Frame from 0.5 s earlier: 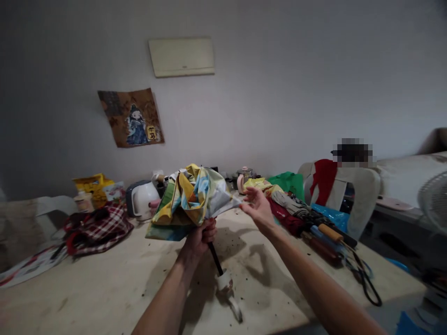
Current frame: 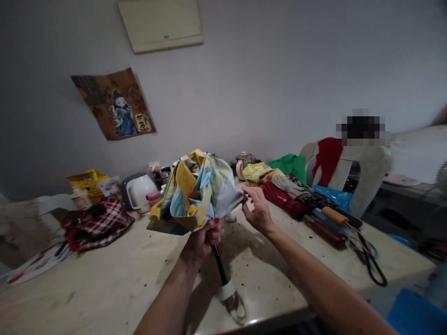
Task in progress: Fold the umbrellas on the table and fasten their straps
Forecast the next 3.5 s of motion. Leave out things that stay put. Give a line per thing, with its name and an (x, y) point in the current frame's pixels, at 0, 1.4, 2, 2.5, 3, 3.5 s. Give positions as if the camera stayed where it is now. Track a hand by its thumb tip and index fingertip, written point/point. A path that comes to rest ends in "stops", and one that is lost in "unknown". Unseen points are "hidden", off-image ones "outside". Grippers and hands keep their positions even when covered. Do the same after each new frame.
left hand: (218, 222)/(210, 228) (212, 214)/(202, 221) (216, 217)/(204, 223) (215, 224)/(210, 225) (214, 221)/(213, 228) (215, 219)/(214, 224)
right hand: (244, 201)/(239, 190) (250, 197)/(243, 194) (241, 208)/(251, 184) (244, 213)/(253, 220) (231, 203)/(234, 205) (225, 214)/(237, 208)

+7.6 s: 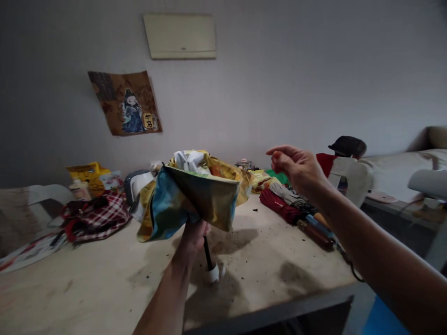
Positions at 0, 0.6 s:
right hand: (272, 157)/(268, 159) (253, 176)/(253, 167)

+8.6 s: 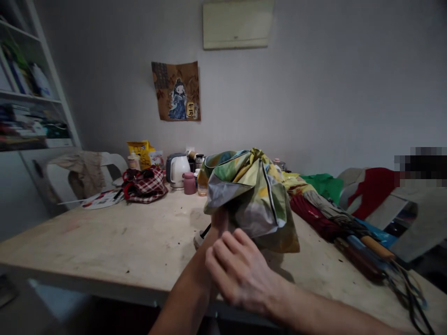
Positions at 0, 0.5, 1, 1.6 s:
yellow, blue and green patterned folding umbrella: (248, 197) (265, 190) (279, 184) (282, 186)

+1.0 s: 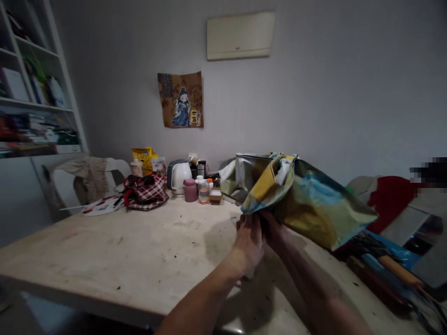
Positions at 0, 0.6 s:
left hand: (264, 232)/(265, 218) (240, 195)/(238, 199)
right hand: (258, 209)/(253, 210) (268, 214)/(271, 219)

